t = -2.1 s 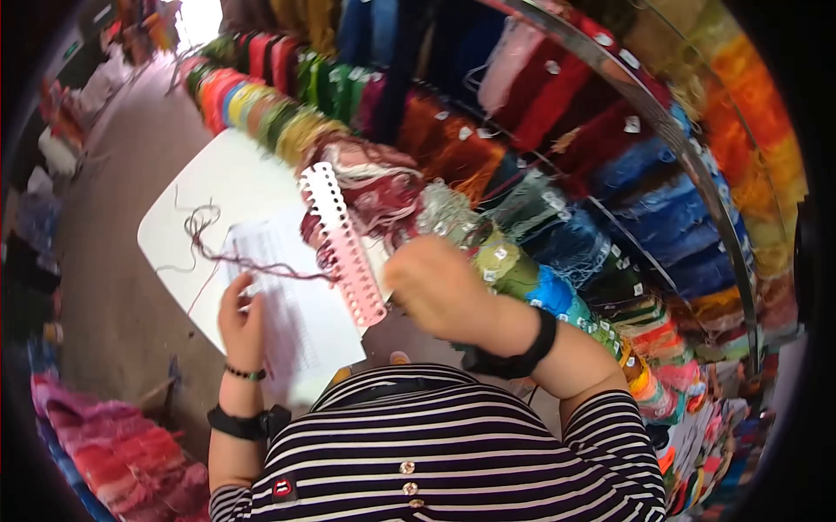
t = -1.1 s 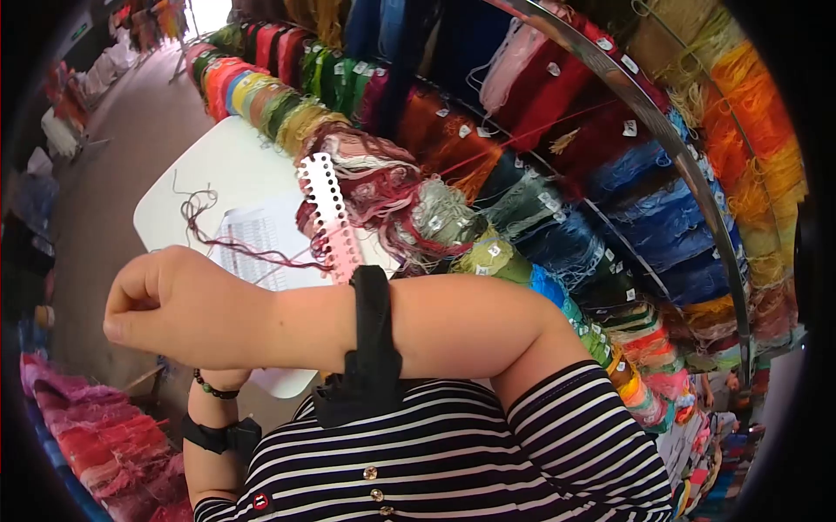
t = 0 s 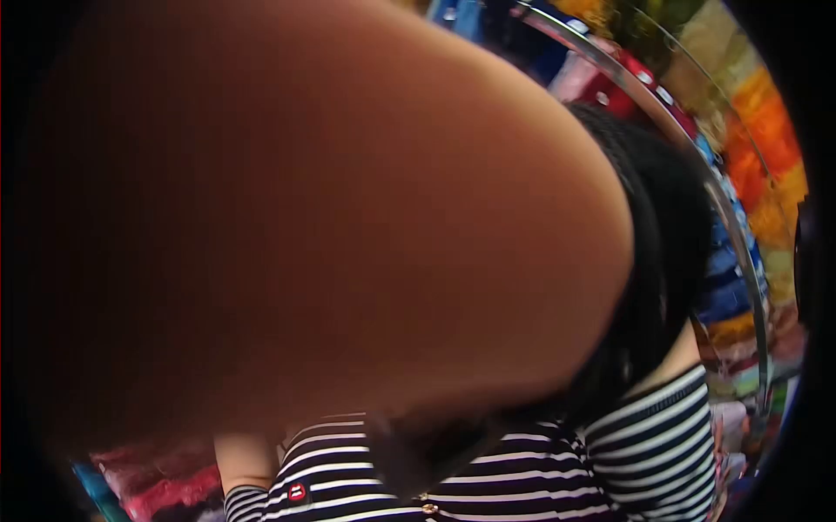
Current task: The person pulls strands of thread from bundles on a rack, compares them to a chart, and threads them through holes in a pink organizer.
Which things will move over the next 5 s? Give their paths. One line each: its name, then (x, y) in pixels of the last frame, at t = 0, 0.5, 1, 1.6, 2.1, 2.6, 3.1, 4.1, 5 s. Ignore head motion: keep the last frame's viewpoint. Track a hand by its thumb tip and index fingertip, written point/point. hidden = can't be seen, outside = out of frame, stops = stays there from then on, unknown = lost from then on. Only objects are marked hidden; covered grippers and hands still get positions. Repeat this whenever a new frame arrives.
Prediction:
pink thread organizer: (402, 224) (402, 224) (407, 227) (403, 229) (399, 232) (400, 237) stops
dark red thread strand: (342, 274) (420, 266) (405, 273) (402, 273) (398, 270) (393, 276) (393, 272) (394, 272) (349, 265)
left hand: (249, 282)/(260, 277) (365, 279)/(372, 276) (398, 269)/(395, 261) (398, 271)/(392, 253) (385, 269)/(383, 251) (388, 273)/(381, 263) (392, 275)/(386, 260) (386, 272)/(382, 253) (316, 244)/(328, 242)
right hand: (131, 225)/(158, 240) (684, 135)/(683, 128) (408, 269)/(408, 278) (414, 266)/(415, 271) (408, 267)/(411, 268) (410, 274)/(409, 267) (404, 266)/(403, 260) (402, 270)/(414, 260) (404, 264)/(406, 259)

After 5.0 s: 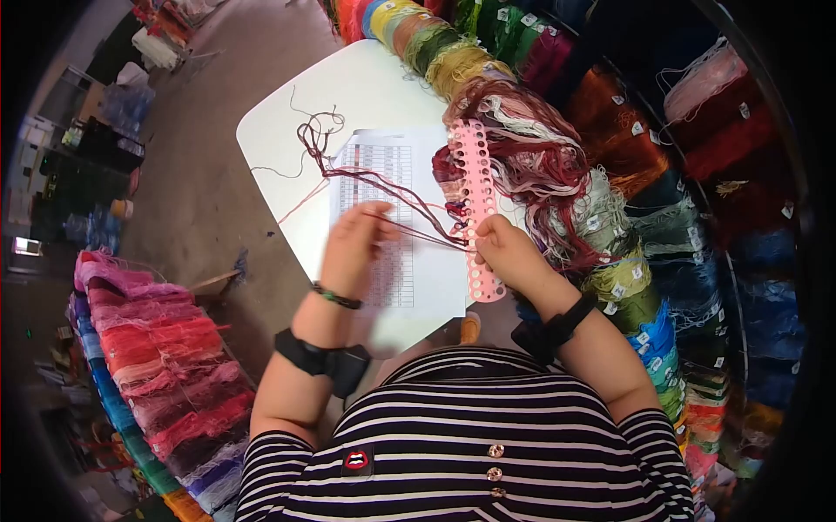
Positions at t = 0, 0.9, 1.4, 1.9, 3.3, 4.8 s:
dark red thread strand: (411, 231) (364, 227) stops
maroon thread strand: hidden hidden (774, 179) (392, 264) (323, 417) (479, 249)
left hand: (370, 211)/(386, 208) (295, 240)/(298, 230) (299, 243)/(304, 232) (367, 249)/(372, 227) (320, 325)/(347, 319) (473, 254)/(466, 231)
right hand: (477, 243)/(481, 234) (730, 158)/(733, 153) (773, 182)/(772, 180) (404, 280)/(401, 278) unknown

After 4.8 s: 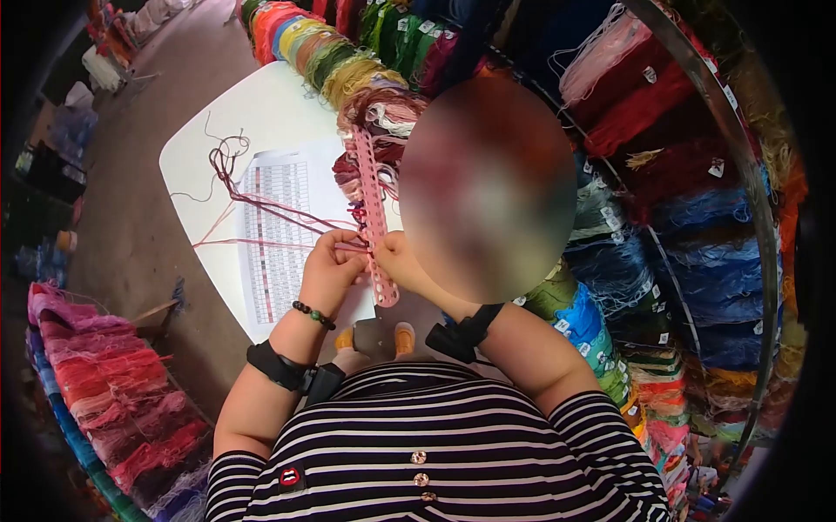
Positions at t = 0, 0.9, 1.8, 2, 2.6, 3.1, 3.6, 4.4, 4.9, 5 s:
pink thread organizer: (374, 215) (356, 219) (363, 219) (366, 218) (368, 219) (367, 218) (360, 222) (378, 229) (388, 185) (393, 181)
dark red thread strand: (277, 243) (277, 243) (277, 243) (277, 243) (277, 243) (277, 243) (277, 243) (277, 243) (322, 252) (303, 250)
maroon thread strand: (370, 253) (352, 255) (352, 252) (349, 252) (343, 255) (351, 254) (251, 250) (290, 281) (312, 262) (293, 260)
left hand: (363, 259)/(356, 237) (346, 263)/(340, 238) (346, 265)/(340, 243) (347, 264)/(343, 246) (323, 260)/(322, 244) (348, 281)/(354, 249) (149, 242)/(158, 232) (254, 271)/(255, 246) (307, 273)/(312, 269) (278, 268)/(283, 265)
right hand: (379, 250)/(382, 263) (364, 260)/(368, 266) (357, 255)/(366, 262) (355, 256)/(366, 263) (356, 264)/(361, 260) (364, 254)/(360, 253) (354, 266)/(357, 259) (381, 248)/(386, 238) (388, 221)/(382, 205) (397, 220)/(391, 204)

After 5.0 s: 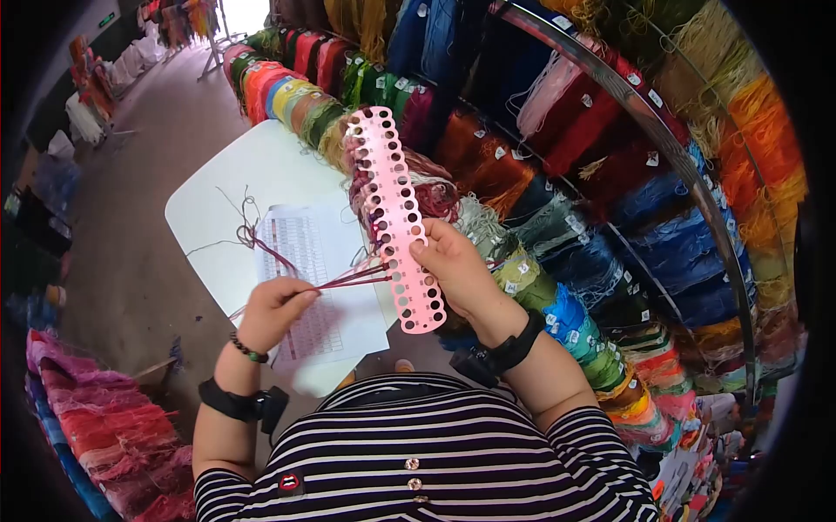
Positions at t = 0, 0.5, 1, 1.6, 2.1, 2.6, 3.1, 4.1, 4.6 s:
pink thread organizer: (396, 219) (396, 240) (387, 268) (376, 270) (378, 271) (376, 273) (384, 257) (394, 221) (387, 225)
dark red thread strand: (320, 287) (372, 295) (389, 315) (375, 313) (369, 312) (365, 312) (357, 311) (296, 255) (296, 255)
maroon thread strand: (323, 290) (373, 299) (385, 315) (372, 314) (367, 315) (364, 316) (358, 312) (296, 256) (296, 256)
left hand: (311, 297)/(313, 295) (369, 297)/(377, 283) (372, 313)/(383, 315) (357, 308)/(371, 310) (353, 307)/(367, 309) (352, 310)/(369, 310) (352, 315)/(362, 315) (242, 307)/(225, 283) (279, 319)/(255, 288)
right hand: (411, 246)/(403, 234) (409, 257)/(400, 247) (396, 276)/(390, 271) (383, 274)/(377, 270) (384, 276)/(376, 271) (382, 277)/(375, 274) (392, 264)/(387, 259) (399, 243)/(399, 241) (449, 230)/(454, 209)

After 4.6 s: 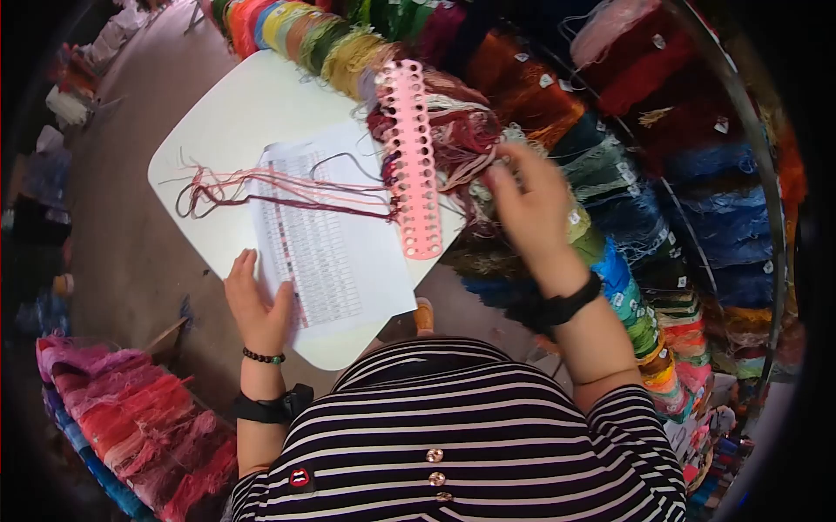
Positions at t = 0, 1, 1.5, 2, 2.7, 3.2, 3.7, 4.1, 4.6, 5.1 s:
bright red thread strand: hidden hidden hidden hidden hidden hidden hidden (682, 60) (679, 57) (689, 96)
left hand: (285, 285)/(252, 252) (273, 278)/(246, 251) (273, 261)/(239, 237) (276, 261)/(239, 234) (272, 265)/(239, 239) (272, 268)/(239, 242) (272, 268)/(240, 242) (271, 269)/(242, 243) (272, 269)/(244, 244) (408, 153)/(408, 112)
right hand: (500, 171)/(506, 145) (517, 151)/(529, 150) (516, 152)/(530, 145) (516, 152)/(530, 147) (595, 133)/(601, 116) (677, 61)/(677, 63) (685, 55)/(686, 55) (689, 57)/(684, 59) (677, 56)/(673, 53) (686, 110)/(677, 109)

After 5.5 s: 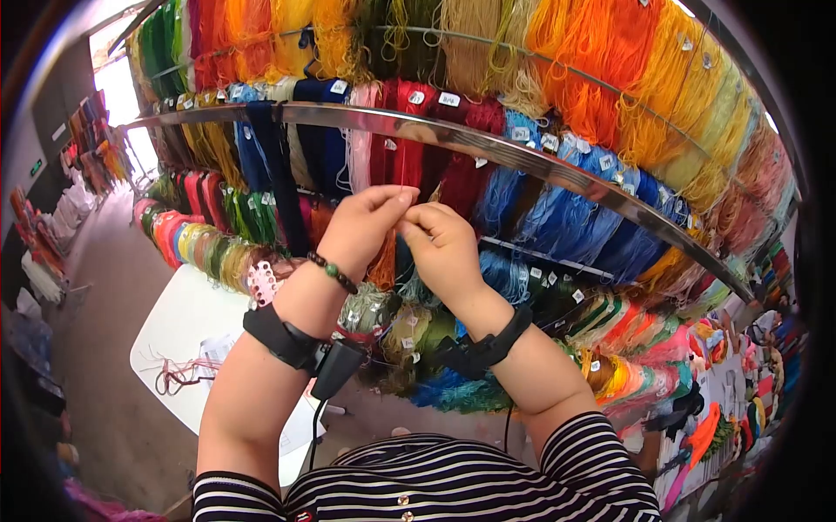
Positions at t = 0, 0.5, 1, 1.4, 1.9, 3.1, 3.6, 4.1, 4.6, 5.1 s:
pink thread organizer: (266, 290) (266, 290) (266, 290) (266, 290) (266, 290) (269, 331) (266, 330) (271, 329) stops
bright red thread strand: (408, 198) (336, 326) (203, 403) (217, 449) (342, 370) (310, 373) (317, 368) (305, 371) (211, 389) (219, 391)
left hand: (406, 190)/(415, 188) (305, 361)/(310, 362) (174, 434)/(184, 430) (175, 453)/(190, 455) (260, 402)/(266, 394) (280, 378)/(273, 363) (283, 373)/(280, 355) (267, 373)/(261, 359) (129, 408)/(130, 404) (226, 507)/(223, 504)
right hand: (404, 224)/(401, 221) (347, 331)/(347, 328) (135, 477)/(135, 472) (72, 330)/(71, 335) (321, 241)/(315, 229) (301, 369)/(302, 365) (300, 361)/(297, 360) (297, 367)/(296, 362) (302, 367)/(301, 359) (325, 399)/(324, 397)

